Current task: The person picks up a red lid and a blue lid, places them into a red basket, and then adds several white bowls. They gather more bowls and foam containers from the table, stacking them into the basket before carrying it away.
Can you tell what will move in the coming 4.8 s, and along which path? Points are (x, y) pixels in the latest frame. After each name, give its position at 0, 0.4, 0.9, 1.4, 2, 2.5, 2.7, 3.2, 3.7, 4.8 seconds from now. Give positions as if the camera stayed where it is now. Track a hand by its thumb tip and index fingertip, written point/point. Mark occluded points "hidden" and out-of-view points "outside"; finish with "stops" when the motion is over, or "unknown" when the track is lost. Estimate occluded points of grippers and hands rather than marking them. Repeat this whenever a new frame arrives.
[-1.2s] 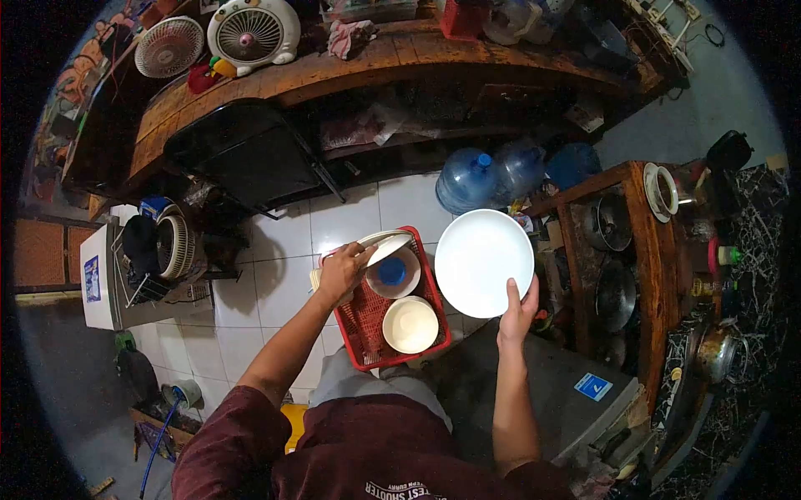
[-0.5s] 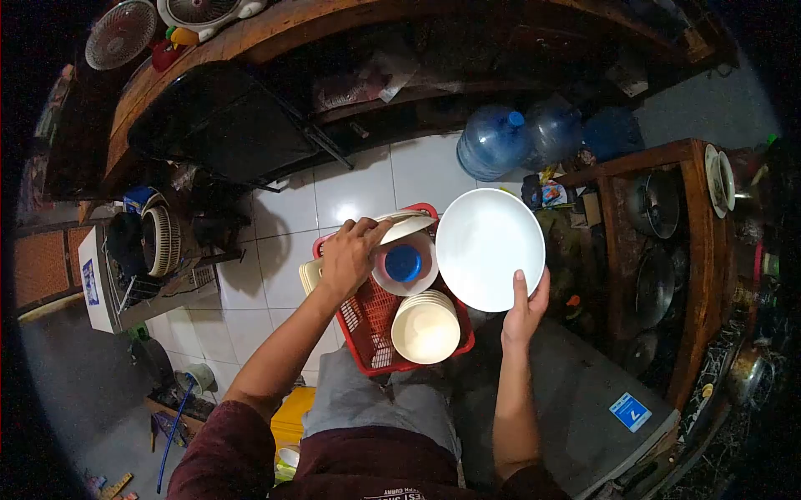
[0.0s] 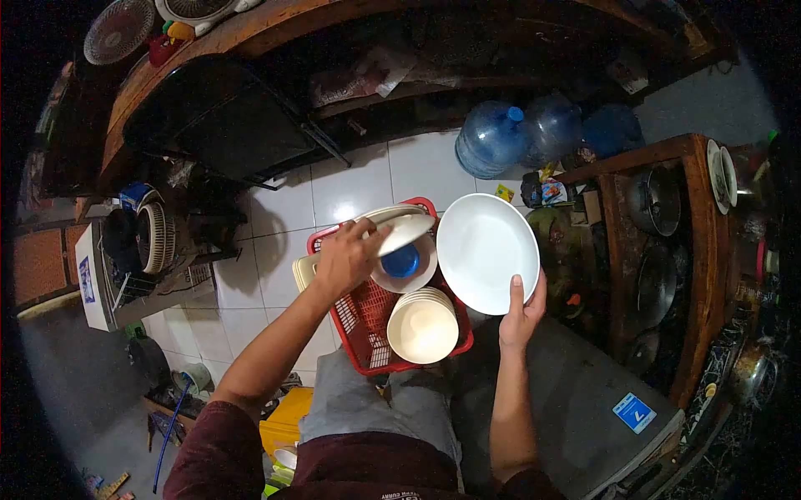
large white plate: (488, 254) (496, 253) (490, 251) (493, 252) (444, 242) (398, 235) (391, 232) (389, 231) (388, 232) (384, 227)
stack of cream plates: (398, 227) (388, 227) (383, 224) (384, 221) (391, 218) (392, 215) (387, 213) (381, 219) (383, 222) (380, 216)
left hand: (377, 254)/(391, 230) (362, 259)/(376, 230) (355, 251)/(367, 225) (357, 245)/(368, 225) (368, 221)/(370, 208) (369, 228)/(374, 209) (367, 229)/(371, 209) (368, 234)/(375, 208) (372, 246)/(380, 213) (347, 246)/(363, 213)
right hand: (520, 277)/(528, 260) (527, 277)/(536, 261) (519, 273)/(529, 257) (521, 273)/(531, 258) (489, 256)/(473, 238) (430, 238)/(406, 227) (419, 230)/(400, 220) (420, 224)/(404, 205) (422, 227)/(405, 211) (419, 236)/(428, 208)

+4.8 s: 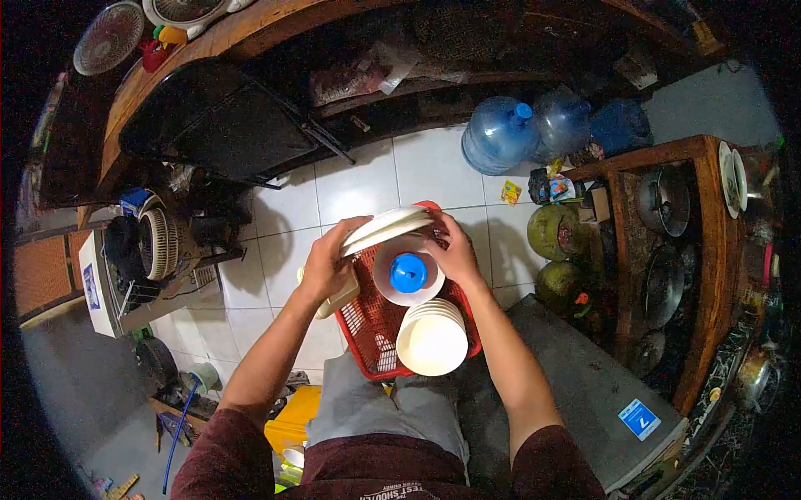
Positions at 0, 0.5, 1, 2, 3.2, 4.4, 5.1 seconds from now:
large white plate: (389, 234) (354, 210) (386, 230) (401, 232) (401, 229) (387, 235) (387, 235)
stack of cream plates: (384, 222) (341, 199) (385, 224) (398, 225) (399, 219) (384, 223) (384, 223)
left hand: (351, 256)/(367, 222) (322, 228)/(303, 197) (357, 240)/(340, 214) (369, 246)/(386, 219) (372, 232)/(381, 212) (341, 254)/(332, 223) (273, 329)/(274, 296)
right hand: (425, 240)/(434, 212) (409, 228)/(417, 202) (428, 230)/(437, 205) (459, 256)/(459, 243) (443, 358)/(454, 351) (448, 361)/(469, 351) (441, 394)/(471, 376)

